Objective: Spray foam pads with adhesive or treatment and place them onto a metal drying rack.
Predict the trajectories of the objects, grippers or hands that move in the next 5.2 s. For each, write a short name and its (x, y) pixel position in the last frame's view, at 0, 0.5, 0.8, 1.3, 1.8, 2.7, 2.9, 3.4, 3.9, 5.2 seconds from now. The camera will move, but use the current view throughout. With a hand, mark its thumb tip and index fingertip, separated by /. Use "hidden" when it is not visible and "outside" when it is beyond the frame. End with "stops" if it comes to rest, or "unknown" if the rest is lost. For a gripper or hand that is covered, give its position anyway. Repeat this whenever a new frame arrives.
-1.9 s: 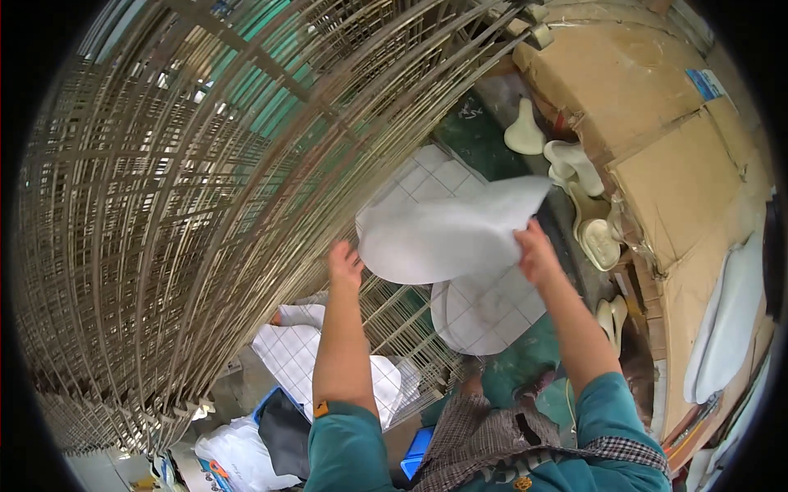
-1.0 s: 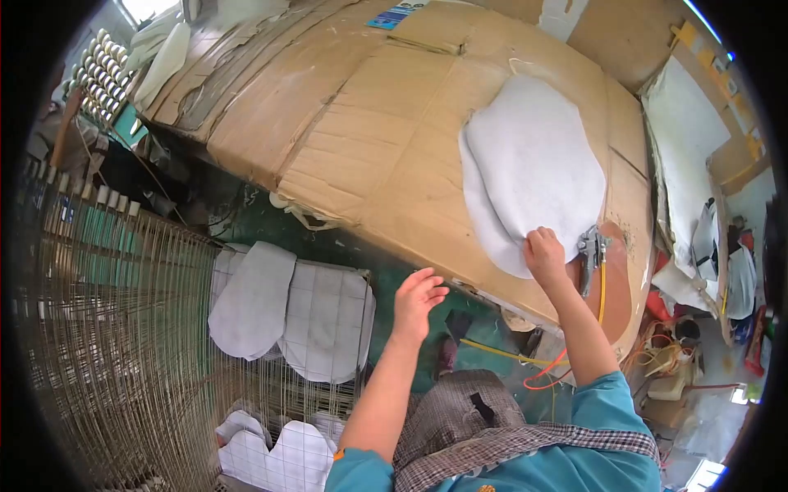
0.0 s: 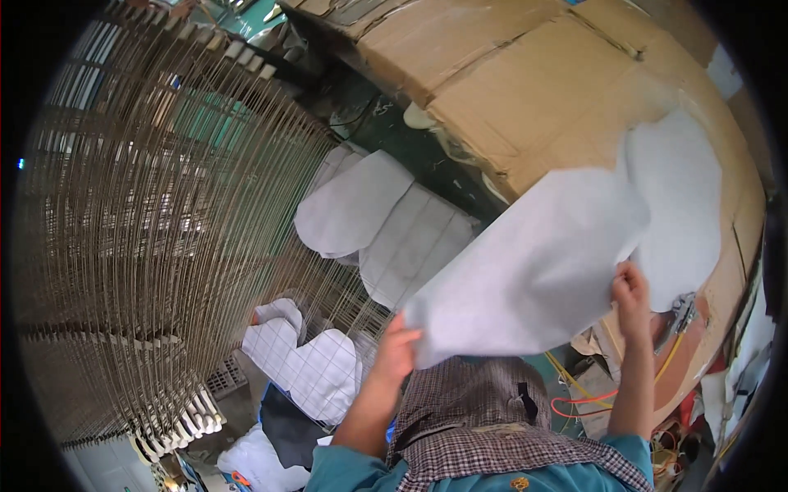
white saddle-shaped pad: (529, 271) (401, 265) (420, 243) (421, 253) stops
metal spray gun with hoses: (681, 310) (681, 310) (681, 310) (681, 310) (688, 331) (681, 469) (686, 467) outside (684, 487) (678, 488)
left hand: (420, 333)/(423, 301) (343, 315)/(342, 294) (363, 313)/(357, 300) (407, 288)/(406, 279) (621, 301)/(639, 278) (475, 279)/(476, 275) (473, 289)/(474, 284) (492, 290)/(495, 288) (496, 292)/(499, 287) (616, 227)/(611, 222)
right hand: (615, 279)/(614, 278) (466, 206)/(465, 210) (474, 227)/(474, 228) (619, 301)/(626, 285) (672, 346)/(689, 331) (668, 469)/(690, 448) (666, 472)/(687, 450) outside/(669, 483) (669, 486)/(678, 476) (657, 491)/(678, 473)

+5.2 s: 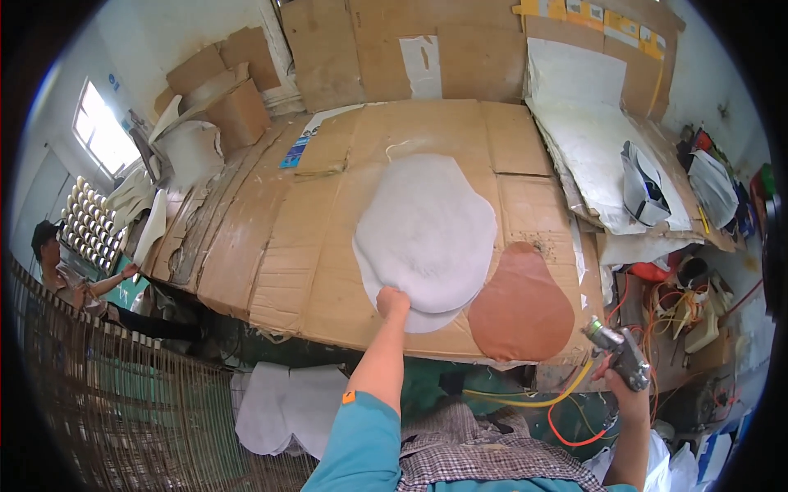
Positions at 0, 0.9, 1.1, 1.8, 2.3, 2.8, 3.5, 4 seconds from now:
white saddle-shaped pad: (426, 232) (431, 217) (380, 283) (247, 412) (272, 384) (251, 422) (241, 443) (251, 472)
metal spray gun with hoses: (619, 351) (617, 340) (588, 337) (616, 348) (604, 351) (552, 311) (465, 316) (429, 329)
left hand: (401, 293)/(397, 292) (426, 256)/(419, 240) (310, 280)/(304, 253) (194, 373)/(205, 355) (206, 379)/(225, 342) (216, 410)/(213, 391) (213, 432)/(212, 416) (214, 458)/(213, 441)
right hand: (606, 377)/(611, 343) (589, 349)/(585, 341) (540, 332)/(534, 325) (605, 371)/(612, 336) (596, 374)/(599, 348) (530, 334)/(523, 308) (443, 327)/(429, 309) (436, 338)/(419, 313)

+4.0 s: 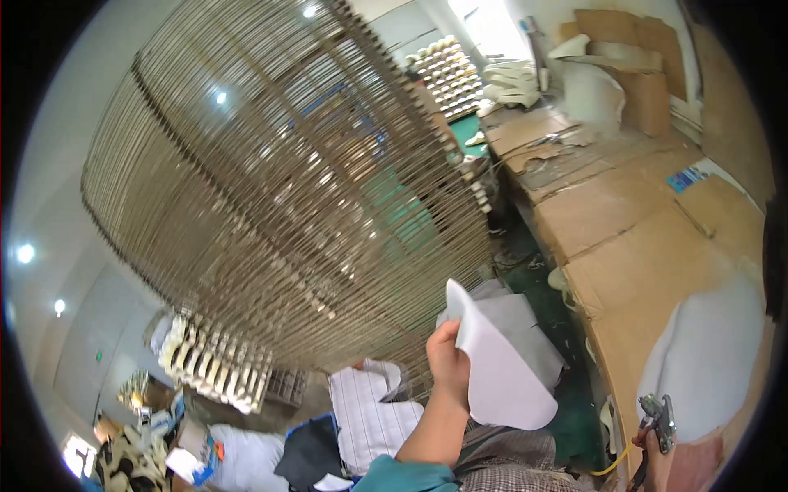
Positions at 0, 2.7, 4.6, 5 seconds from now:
white saddle-shaped pad: (495, 367) (516, 267) (545, 365) (548, 368)
metal spray gun with hoses: (660, 421) (635, 332) hidden hidden
left hand: (461, 324)/(478, 315) (478, 266)/(487, 249) (516, 308)/(546, 308) (527, 309)/(556, 308)
right hand: (649, 431)/(663, 404) (639, 333)/(629, 336) unknown

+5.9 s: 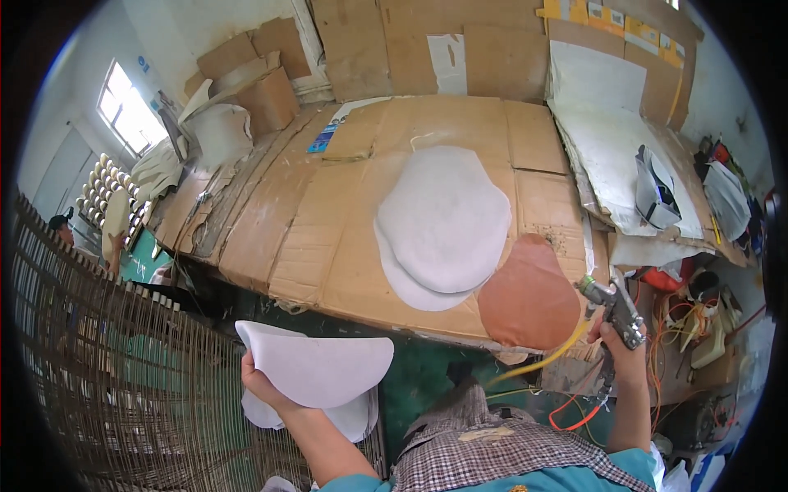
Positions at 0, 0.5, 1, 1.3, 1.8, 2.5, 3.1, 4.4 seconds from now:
white saddle-shaped pad: (315, 367) (313, 361) (315, 361) (318, 365) (335, 360) (342, 452) outside outside
white saddle-shaped pad: (445, 219) (445, 219) (445, 219) (445, 219) (445, 219) hidden hidden (443, 293)
metal spray gun with hoses: (614, 309) (613, 317) (625, 320) (630, 312) (535, 251) stops
left hand: (252, 350)/(267, 334) (260, 343)/(275, 323) (261, 341)/(276, 327) (261, 345)/(274, 330) (266, 376)/(266, 359) outside outside (408, 347)/(402, 337)
right hand: (602, 327)/(605, 304) (608, 336)/(609, 306) (616, 346)/(619, 308) (621, 334)/(619, 304) (487, 276)/(486, 270) (296, 430)/(289, 419) outside (465, 242)/(474, 229)

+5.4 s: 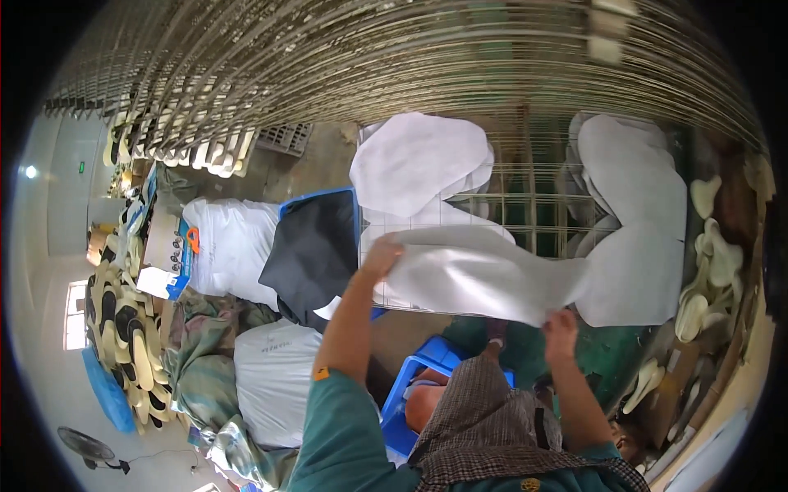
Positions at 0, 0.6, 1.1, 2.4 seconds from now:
white saddle-shaped pad: (474, 273) (441, 254) stops
left hand: (369, 261)/(373, 245) (412, 299)/(412, 290) (566, 194)/(555, 154) (679, 161)/(692, 112)
right hand: (534, 314)/(537, 316) (568, 367)/(568, 365) (593, 381)/(592, 378) outside/(644, 482)

